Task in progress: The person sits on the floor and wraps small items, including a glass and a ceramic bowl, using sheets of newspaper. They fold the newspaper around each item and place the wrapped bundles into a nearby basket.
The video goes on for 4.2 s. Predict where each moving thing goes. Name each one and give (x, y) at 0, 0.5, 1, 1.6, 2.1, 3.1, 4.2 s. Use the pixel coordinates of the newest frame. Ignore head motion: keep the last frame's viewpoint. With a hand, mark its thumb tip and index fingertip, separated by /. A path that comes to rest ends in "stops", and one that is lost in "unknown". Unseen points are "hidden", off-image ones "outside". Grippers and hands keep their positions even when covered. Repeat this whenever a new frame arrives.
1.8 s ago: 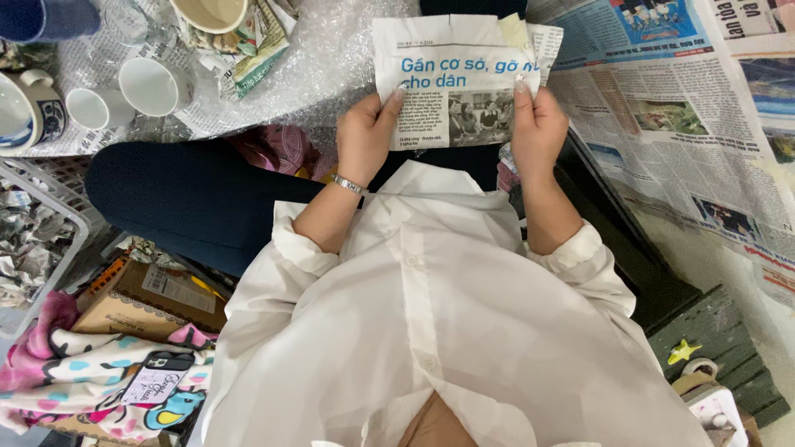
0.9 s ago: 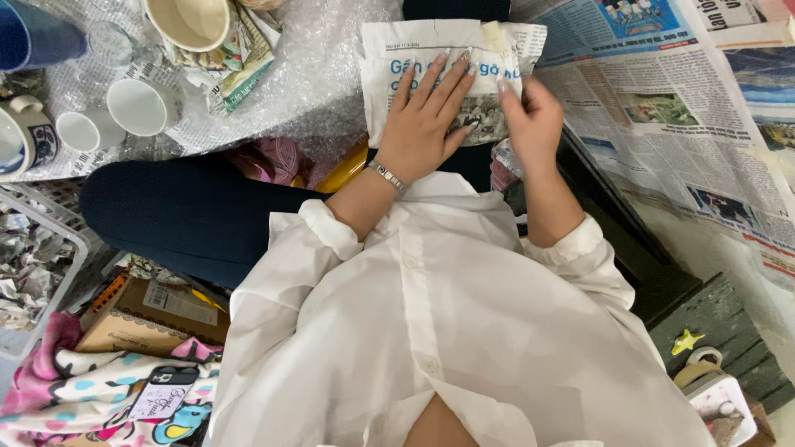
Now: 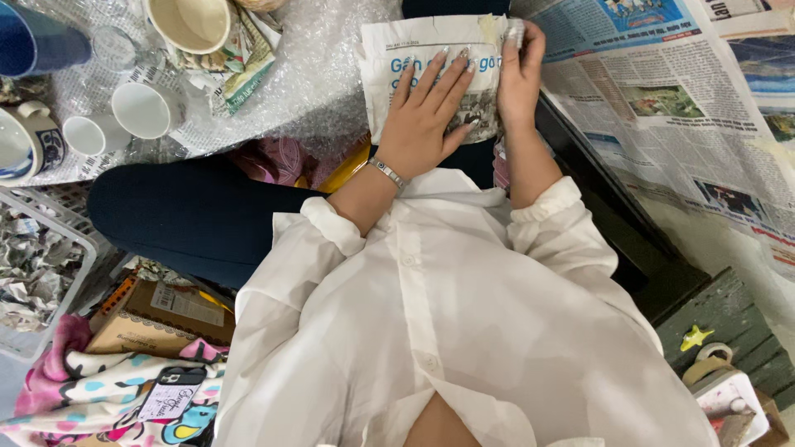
newspaper sheet with blue headline: (437, 79) (436, 79) (437, 81) (451, 79) (481, 84) (447, 75) (446, 73)
left hand: (468, 127)/(469, 70) (464, 127)/(463, 73) (429, 94)/(398, 37) (380, 99)/(362, 54) (340, 129)/(317, 66) (416, 132)/(410, 134) (465, 123)/(453, 63)
right hand: (509, 43)/(515, 28) (472, 101)/(470, 75) (468, 84)/(469, 46) (438, 150)/(444, 106) (558, 82)/(537, 70) (508, 106)/(507, 94) (490, 80)/(508, 44)

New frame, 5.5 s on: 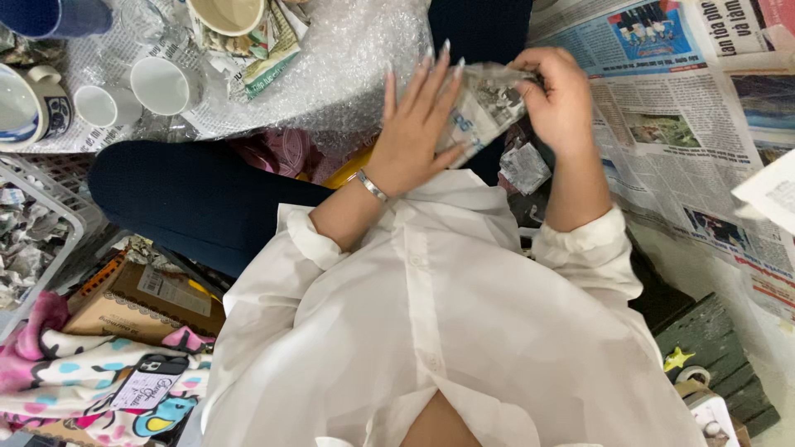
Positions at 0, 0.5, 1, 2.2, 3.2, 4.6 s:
newspaper sheet with blue headline: (479, 109) (444, 97) (439, 135) (288, 127) (299, 146) (153, 57)
cream ceramic cup: (227, 15) (227, 15) (227, 15) hidden hidden (243, 15)
left hand: (469, 148)/(455, 74) (424, 105)/(424, 95) (419, 128)/(430, 106) (310, 118)/(292, 88) (332, 136)/(326, 138) (258, 80)/(175, 47)
right hand: (518, 86)/(517, 68) (472, 110)/(483, 56) (493, 128)/(467, 121) (357, 86)/(343, 73) (344, 88)/(342, 82) (276, 53)/(271, 36)

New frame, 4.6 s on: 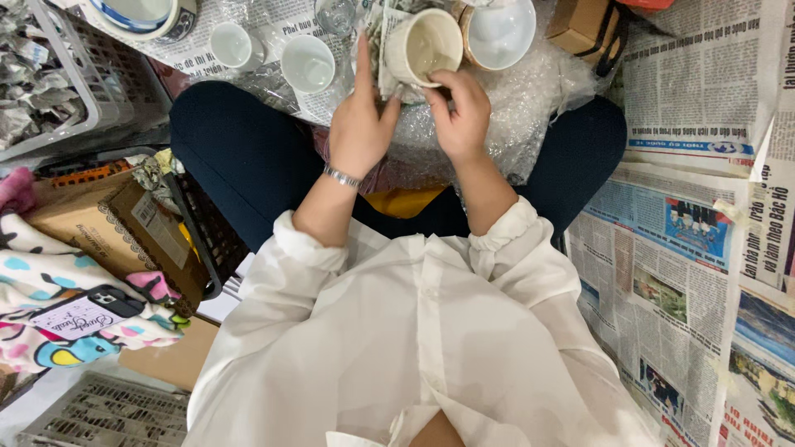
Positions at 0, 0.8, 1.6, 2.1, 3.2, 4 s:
newspaper sheet with blue headline: (390, 60) (373, 64) stops
cream ceramic cup: (425, 47) (421, 28) stops
left hand: (396, 96)/(356, 35) (422, 117)/(383, 58) (336, 130)/(334, 82) (412, 117)/(379, 61) (398, 155)/(396, 113) unknown
right hand: (427, 88)/(436, 76) outside (316, 138)/(299, 103) (413, 125)/(431, 86) (421, 113)/(424, 72) (397, 148)/(385, 126)

